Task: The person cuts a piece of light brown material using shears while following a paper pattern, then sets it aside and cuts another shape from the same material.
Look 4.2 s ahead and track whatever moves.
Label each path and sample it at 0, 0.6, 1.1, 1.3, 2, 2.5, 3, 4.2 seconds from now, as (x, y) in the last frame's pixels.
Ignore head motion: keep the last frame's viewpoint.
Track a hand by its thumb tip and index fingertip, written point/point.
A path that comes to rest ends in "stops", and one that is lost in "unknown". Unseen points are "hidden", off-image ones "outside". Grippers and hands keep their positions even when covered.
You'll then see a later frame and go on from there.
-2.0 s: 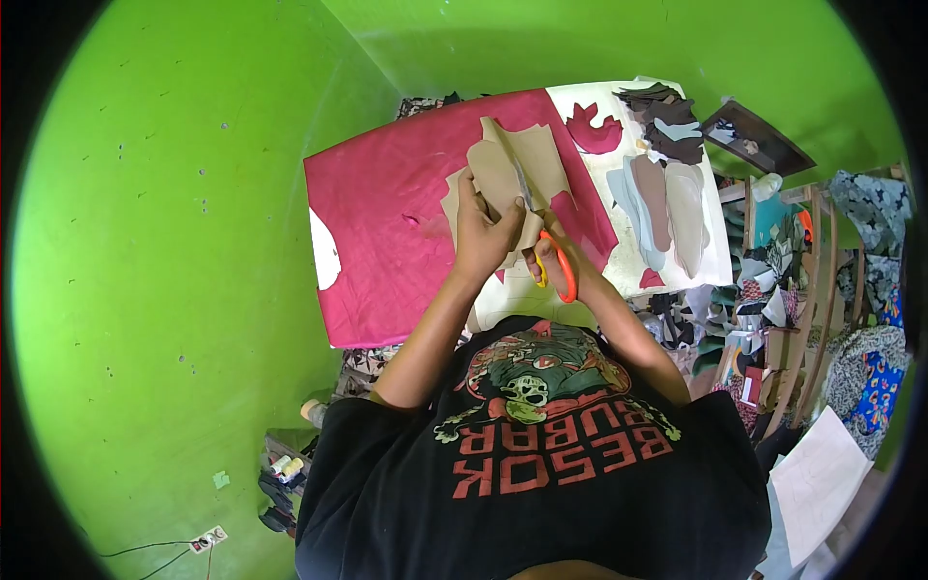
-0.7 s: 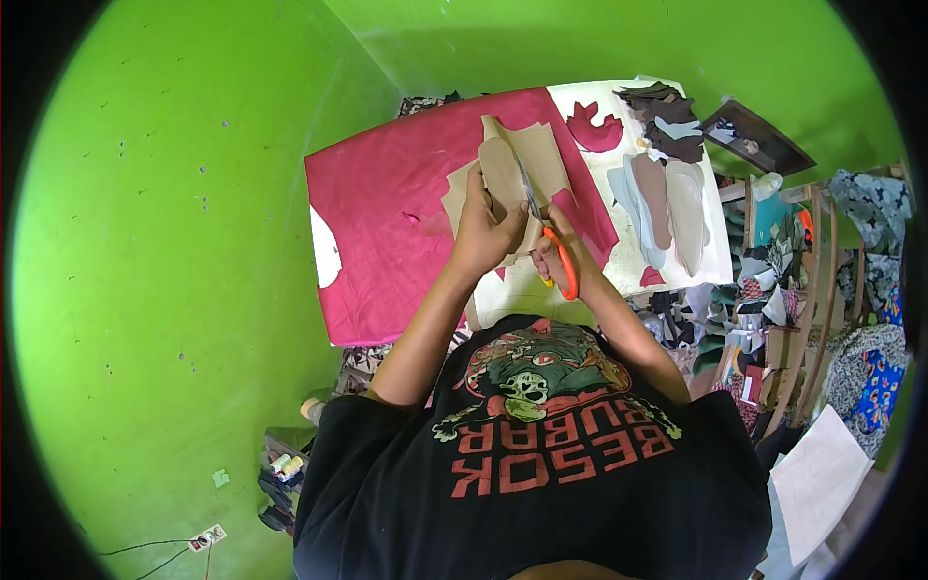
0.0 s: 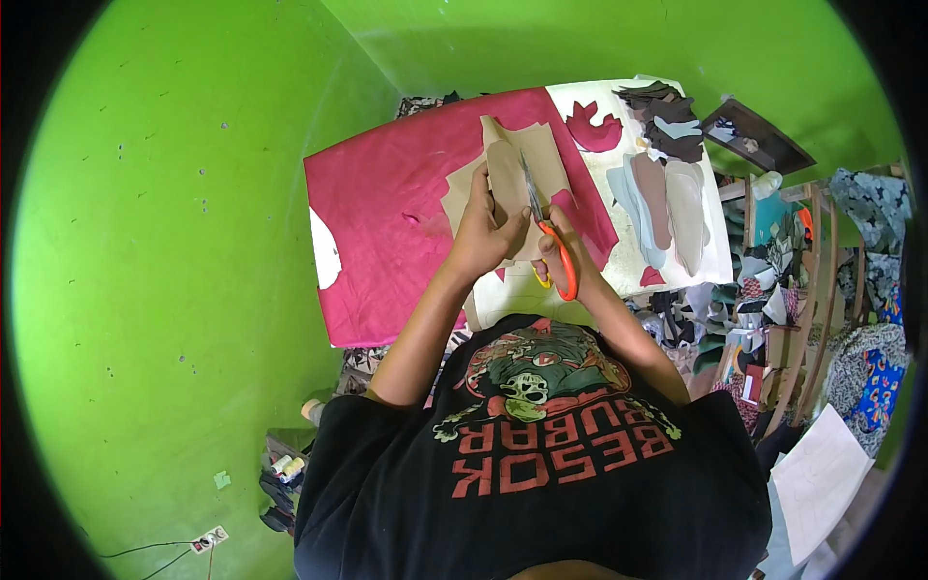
shears with orange and yellow handles: (541, 223) (527, 218) (541, 195) (545, 217) (515, 250) (510, 258) stops
large light brown leather sheet: (536, 173) (531, 175) (511, 180) (511, 180) (511, 180) (511, 180) (511, 180) (497, 187)
small curved light brown leather cutout: (508, 181) (496, 186) (471, 191) (454, 191) (451, 196) (466, 206) (486, 226) (580, 249)
left hand: (528, 209)/(505, 157) (517, 215)/(490, 166) (480, 204)/(473, 180) (444, 191)/(453, 171) (450, 204)/(439, 175) (459, 206)/(465, 192) (476, 220)/(484, 214) (458, 231)/(454, 231)
right hand: (545, 244)/(534, 225) (530, 235)/(522, 221) (522, 198)/(535, 198) (532, 230)/(548, 214) (516, 262)/(527, 237) (488, 220)/(491, 220) (500, 227)/(505, 227) (579, 249)/(577, 250)

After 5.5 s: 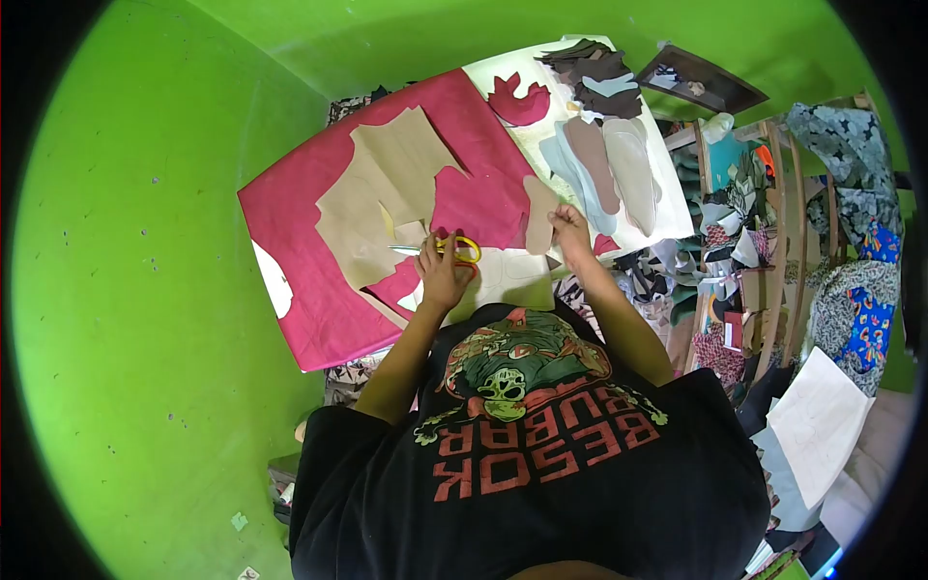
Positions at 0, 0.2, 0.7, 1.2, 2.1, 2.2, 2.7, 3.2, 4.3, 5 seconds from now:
shears with orange and yellow handles: (436, 251) (435, 254) (415, 258) (415, 258) (401, 257) (401, 260) (414, 260) (440, 259) (444, 255) (454, 256)
small curved light brown leather cutout: (541, 213) (554, 197) (544, 203) (532, 216) (559, 197) (559, 190) (561, 189) (564, 199) stops
left hand: (472, 272)/(455, 231) (488, 269)/(477, 230) (477, 249)/(497, 224) (458, 258)/(480, 235) (450, 271)/(424, 244) (450, 279)/(427, 252) (452, 283)/(445, 273) (455, 301)/(458, 289) (355, 240)/(338, 236) (352, 214)/(345, 220)
right hand: (550, 213)/(550, 212) (562, 197)/(561, 196) (543, 202)/(553, 190) (528, 212)/(537, 202) (560, 205)/(568, 189) (558, 204)/(570, 180) (539, 211)/(546, 189) (462, 266)/(468, 244) (455, 273)/(455, 247) (459, 271)/(463, 253)

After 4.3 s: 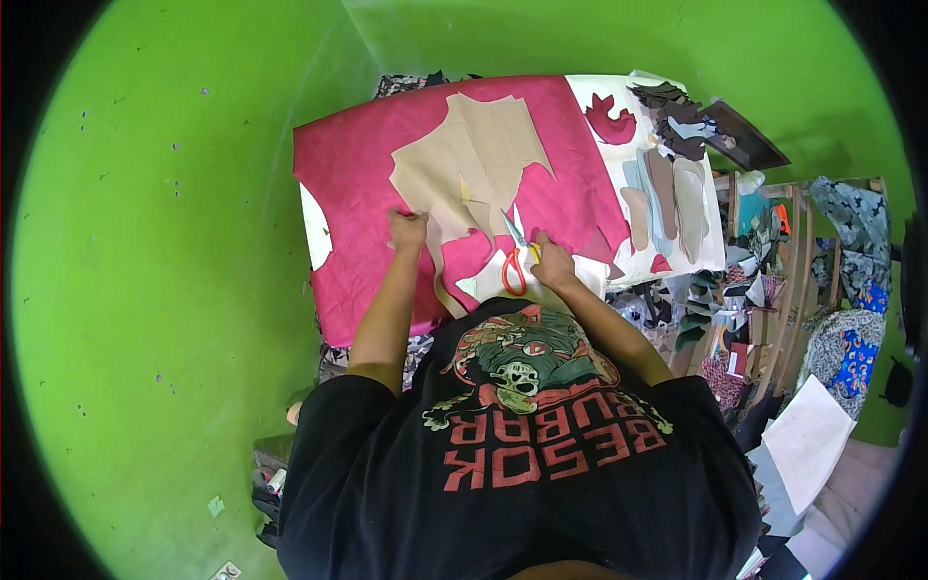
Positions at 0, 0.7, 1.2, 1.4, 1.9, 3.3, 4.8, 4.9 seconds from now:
shears with orange and yellow handles: (521, 246) (529, 249) (548, 255) (547, 249) (556, 246) (479, 245) (598, 276) (601, 271)
large light brown leather sheet: (465, 167) (469, 164) (471, 164) (472, 163) (452, 172) (465, 188) stops
left hand: (430, 212)/(406, 205) (439, 184)/(421, 190) (409, 154)/(400, 157) (430, 151)/(428, 142) (398, 185)/(400, 164) (400, 198)/(398, 177) (531, 179)/(532, 181) (527, 176)/(530, 178)
right hand: (538, 266)/(540, 240) (540, 264)/(545, 248) (561, 256)/(556, 248) (553, 264)/(555, 243) (546, 259)/(555, 242) (492, 258)/(471, 250) (612, 289)/(598, 273) (615, 287)/(600, 267)

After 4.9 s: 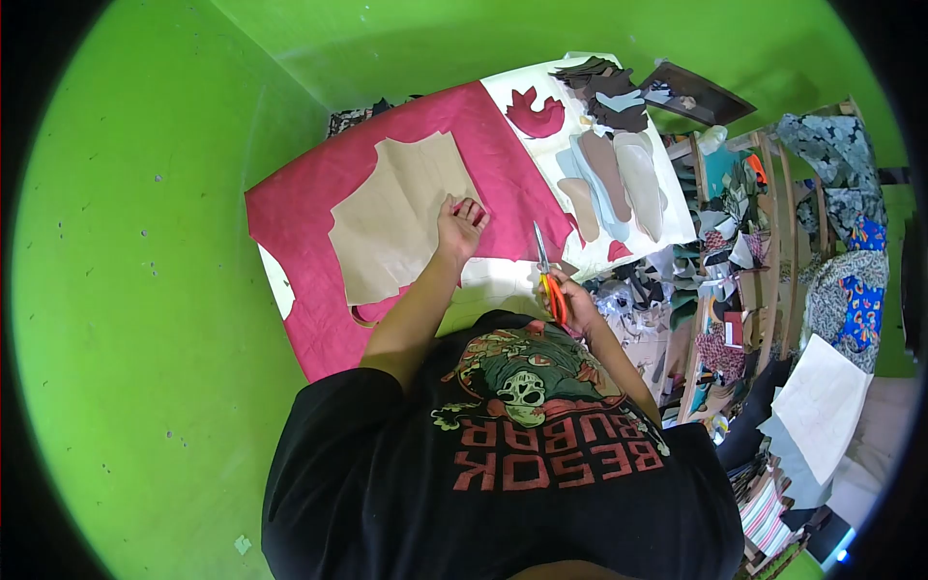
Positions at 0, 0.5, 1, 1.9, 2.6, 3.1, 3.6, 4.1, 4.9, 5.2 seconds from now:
shears with orange and yellow handles: (547, 273) (582, 262) (511, 205) (545, 266) (546, 259) (565, 223) (540, 225) (537, 228) (565, 223) (591, 238)
large light brown leather sheet: (397, 212) (397, 212) (428, 219) (434, 221) stops
left hand: (447, 195)/(457, 194) (468, 191)/(472, 186) (495, 218)/(510, 212) (488, 214)/(497, 226) (492, 219)/(493, 223) (518, 235)/(510, 232) (517, 239)/(512, 237) (516, 244)/(514, 243) (496, 238)/(502, 248) (474, 236)/(480, 248)
right hand: (558, 288)/(542, 269) (582, 284)/(573, 260) (507, 220)/(511, 200) (542, 272)/(544, 278) (540, 267)/(547, 264) (558, 235)/(568, 229) (538, 238)/(548, 229) (539, 242)/(546, 233) (565, 234)/(575, 234) (588, 241)/(594, 246)

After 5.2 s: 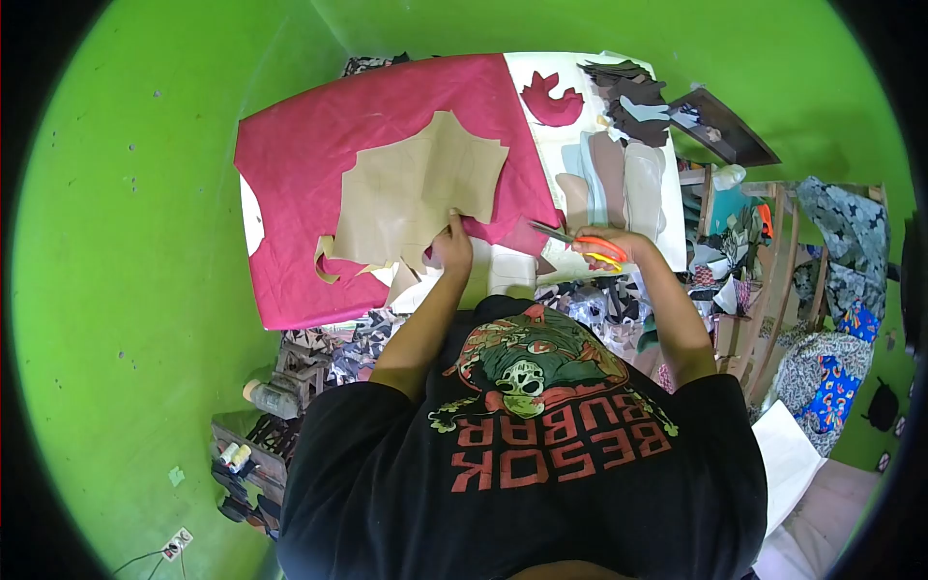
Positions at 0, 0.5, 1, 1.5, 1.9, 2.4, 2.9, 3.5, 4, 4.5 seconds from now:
shears with orange and yellow handles: (576, 242) (560, 229) (501, 220) (480, 236) (456, 251) (450, 230) (457, 235) (439, 210) (436, 214) (444, 213)
large light brown leather sheet: (416, 190) (409, 190) (387, 200) (387, 191) (390, 188) (394, 185) (388, 188) (385, 185) (377, 183) (384, 184)
left hand: (455, 210)/(459, 224) (430, 210)/(434, 209) (397, 228)/(422, 220) (412, 199)/(434, 201) (423, 195)/(433, 203) (428, 200)/(442, 216) (417, 193)/(435, 202) (427, 187)/(436, 199) (408, 178)/(418, 189) (426, 184)/(434, 196)
right hand: (571, 244)/(578, 250) (547, 240)/(551, 230) (489, 231)/(496, 226) (467, 239)/(476, 243) (441, 252)/(453, 258) (438, 230)/(451, 242) (443, 239)/(459, 247) (425, 206)/(436, 223) (421, 214)/(437, 228) (431, 209)/(440, 229)

